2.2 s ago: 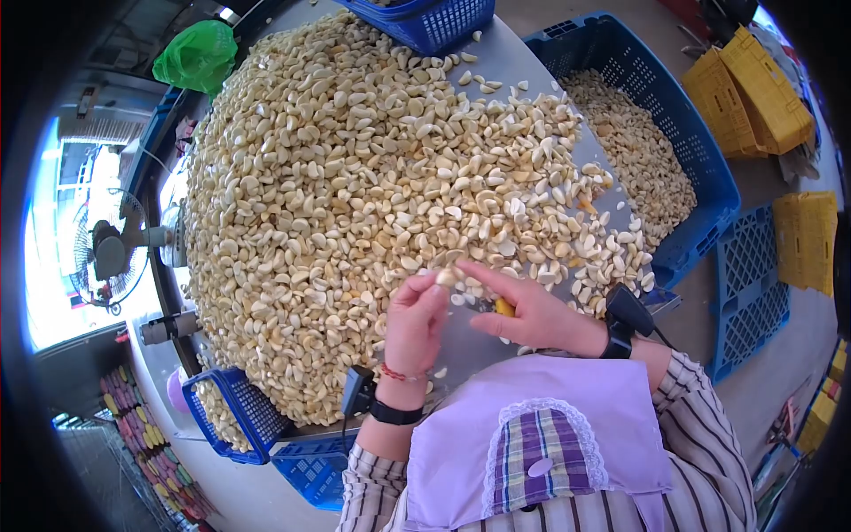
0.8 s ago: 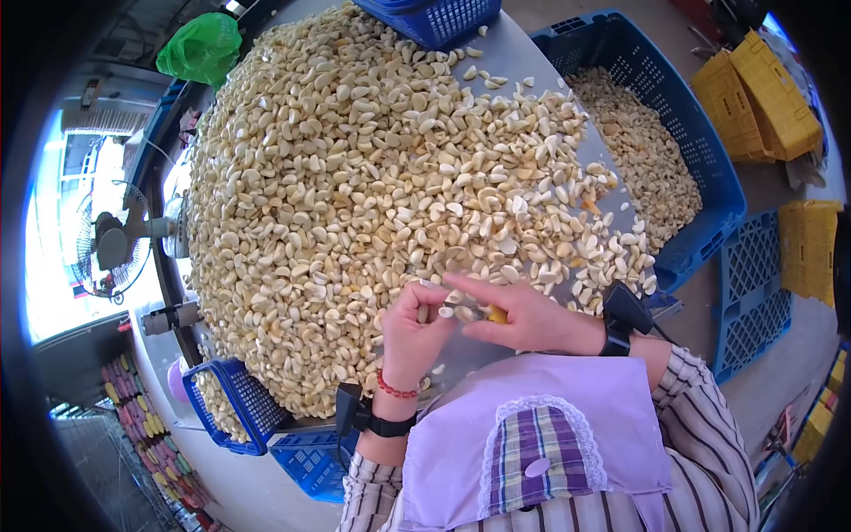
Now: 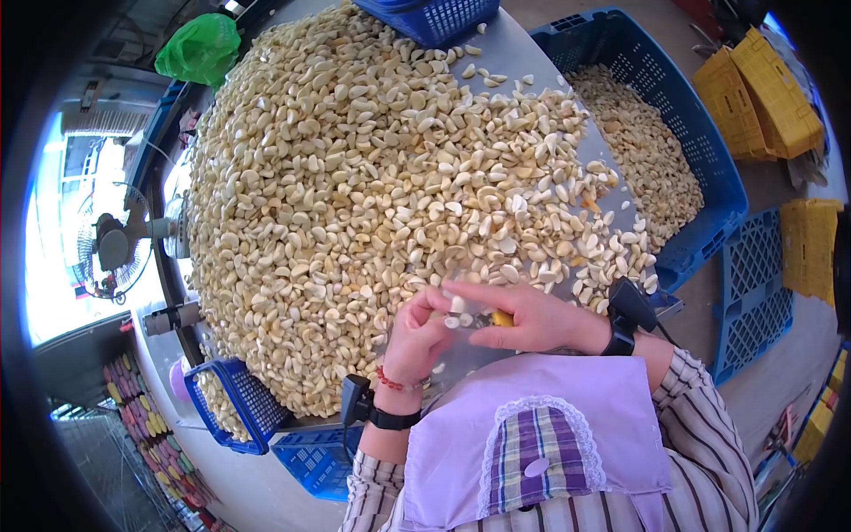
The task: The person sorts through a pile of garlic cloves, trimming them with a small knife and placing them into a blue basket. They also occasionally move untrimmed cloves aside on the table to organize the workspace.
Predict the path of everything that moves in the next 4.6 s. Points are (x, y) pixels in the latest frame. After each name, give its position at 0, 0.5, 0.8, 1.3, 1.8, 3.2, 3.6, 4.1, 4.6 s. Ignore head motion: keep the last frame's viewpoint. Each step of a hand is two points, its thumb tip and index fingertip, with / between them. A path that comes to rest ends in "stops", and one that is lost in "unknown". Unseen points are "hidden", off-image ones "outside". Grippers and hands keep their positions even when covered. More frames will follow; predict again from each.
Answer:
small yellow-handled knife: (496, 318) (519, 289) (522, 286) (500, 302) (516, 295) (500, 297) (518, 283) (528, 273) (501, 293)
handful of garlic cloves: hidden hidden hidden (425, 307) hidden (435, 300) (433, 294) (431, 287) (428, 280)
left hand: (452, 318)/(443, 306) (416, 263)/(412, 257) (418, 262)/(413, 253) (448, 296)/(444, 304) (378, 253)/(374, 245) (458, 294)/(453, 287) (386, 237)/(393, 229) (407, 225)/(404, 219) (446, 271)/(449, 273)
right hand: (477, 341)/(447, 287) (487, 281)/(474, 245) (489, 281)/(478, 245) (480, 313)/(458, 274) (488, 285)/(468, 254) (478, 314)/(460, 259) (492, 281)/(474, 246) (504, 270)/(486, 234) (485, 309)/(468, 251)

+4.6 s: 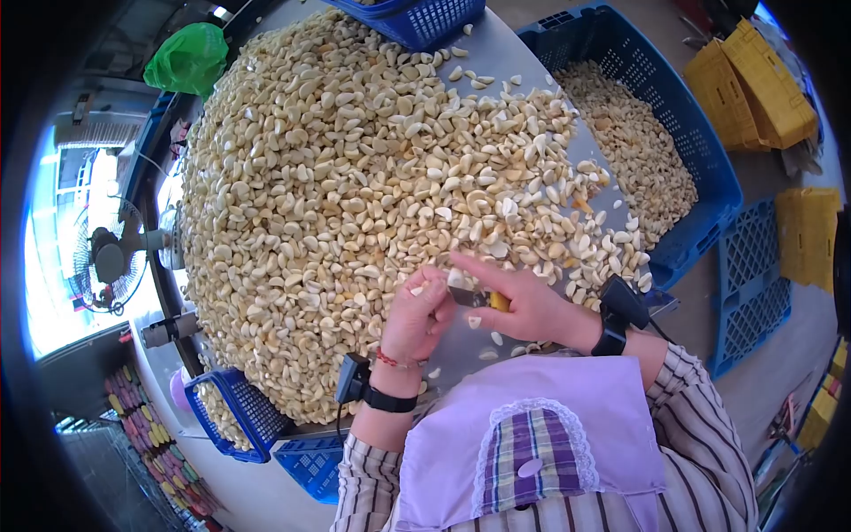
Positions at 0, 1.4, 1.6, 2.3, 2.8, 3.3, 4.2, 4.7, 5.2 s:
small yellow-handled knife: (492, 299) (491, 299) (487, 308) (502, 301) (482, 321) (476, 328) (506, 312) (499, 316) (497, 312)
handful of garlic cloves: (419, 289) (391, 294) (409, 310) (396, 315) (388, 318) (409, 332) (211, 404) hidden hidden
pale garlic clove: hidden hidden hidden hidden (401, 304) (446, 307) hidden hidden hidden
left hand: (437, 279)/(440, 281) (406, 285)/(406, 279) (442, 299)/(433, 293) (289, 285)/(282, 283) (382, 304)/(386, 296) (426, 320)/(427, 309) (204, 407)/(204, 399) (323, 315)/(310, 328) (267, 293)/(269, 283)
right hand: (476, 316)/(457, 258) (469, 315)/(453, 262) (469, 327)/(450, 280) (477, 299)/(459, 263) (462, 343)/(444, 279) (457, 350)/(437, 279) (474, 294)/(458, 263) (469, 297)/(454, 266) (465, 304)/(450, 274)

